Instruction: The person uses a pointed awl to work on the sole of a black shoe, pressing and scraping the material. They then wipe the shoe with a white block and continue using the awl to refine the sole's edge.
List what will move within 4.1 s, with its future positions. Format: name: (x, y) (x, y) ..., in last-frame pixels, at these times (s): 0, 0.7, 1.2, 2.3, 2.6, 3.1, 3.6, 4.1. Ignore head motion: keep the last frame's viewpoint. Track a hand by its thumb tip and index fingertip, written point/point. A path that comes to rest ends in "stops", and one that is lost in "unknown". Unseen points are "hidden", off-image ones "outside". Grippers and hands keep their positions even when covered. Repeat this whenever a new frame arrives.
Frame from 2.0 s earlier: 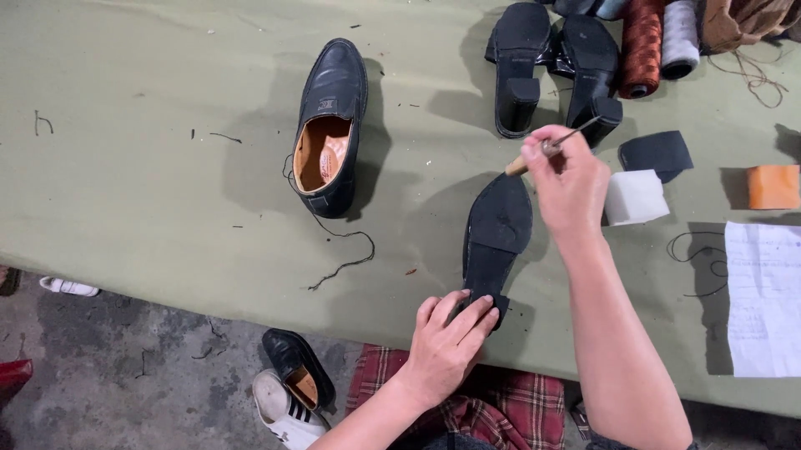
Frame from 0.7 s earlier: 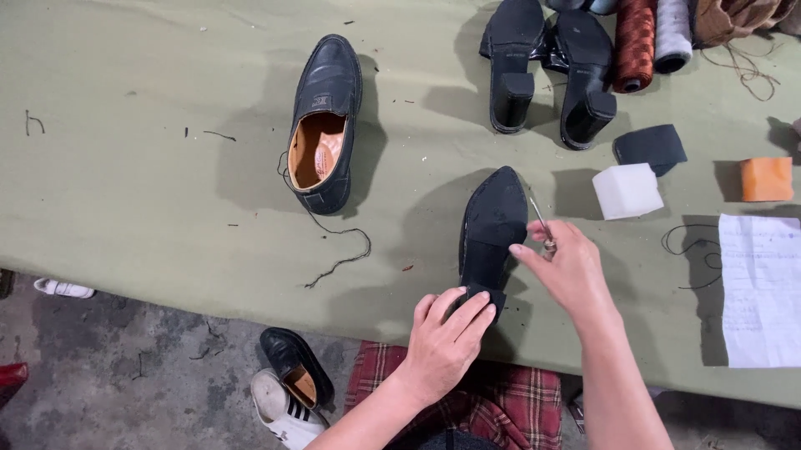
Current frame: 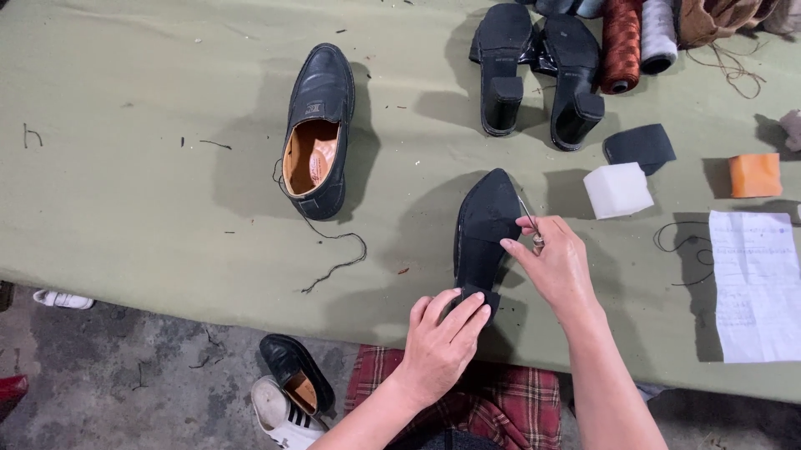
awl with wooden handle: (536, 234) (539, 237) (525, 190) (544, 166) (518, 161) (491, 130) (503, 136) (489, 136)
right hand: (507, 241)/(519, 227) (512, 234)/(521, 223) (517, 145)/(519, 194) (544, 113)/(548, 166) (511, 116)/(514, 159) (485, 92)/(484, 132) (495, 96)/(498, 135) (476, 103)/(482, 138)

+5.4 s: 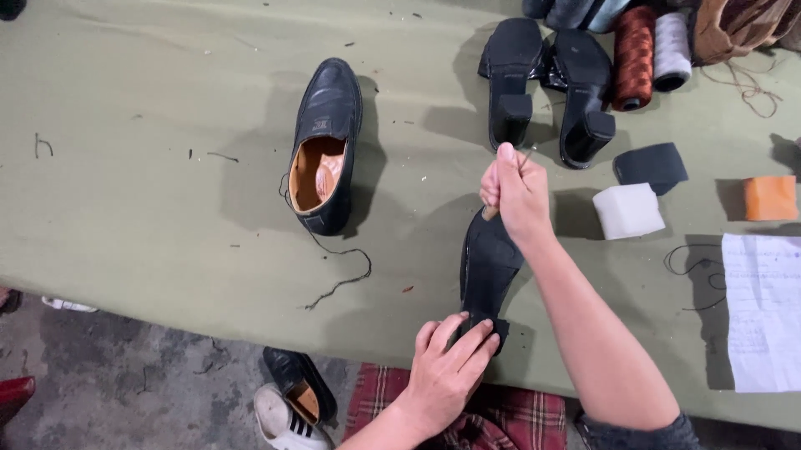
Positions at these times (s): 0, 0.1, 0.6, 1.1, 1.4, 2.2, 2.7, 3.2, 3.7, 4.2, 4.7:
awl with wooden handle: (508, 185) (504, 194) (484, 225) (546, 234) (573, 228) (559, 187) (533, 155) (521, 168) (534, 175) (497, 202) (483, 230)
right hand: (503, 145)/(504, 192) (497, 155)/(492, 205) (470, 195)/(476, 233) (544, 193)/(541, 236) (573, 189)/(562, 227) (569, 139)/(550, 181) (536, 115)/(510, 150) (521, 129)/(506, 165) (536, 137)/(520, 168) (487, 164)/(477, 194) (467, 205)/(466, 235)

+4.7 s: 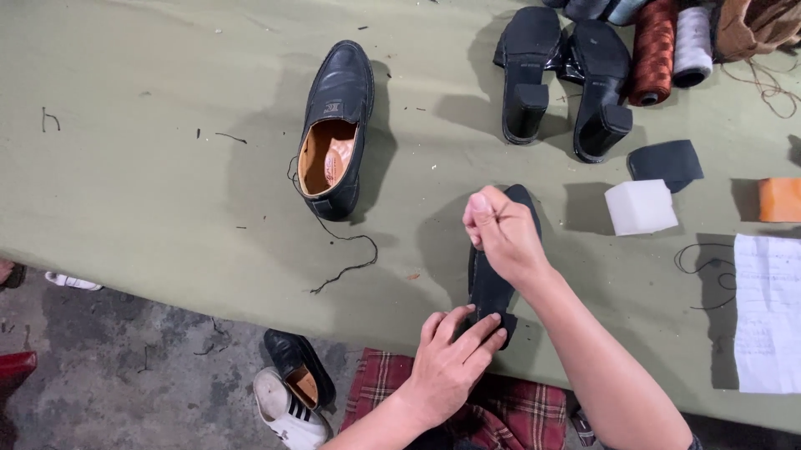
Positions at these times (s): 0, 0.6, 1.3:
awl with wooden handle: (491, 222) (578, 176) (598, 195)
right hand: (475, 197)/(473, 226) (596, 121)/(569, 154) (627, 151)/(600, 181)

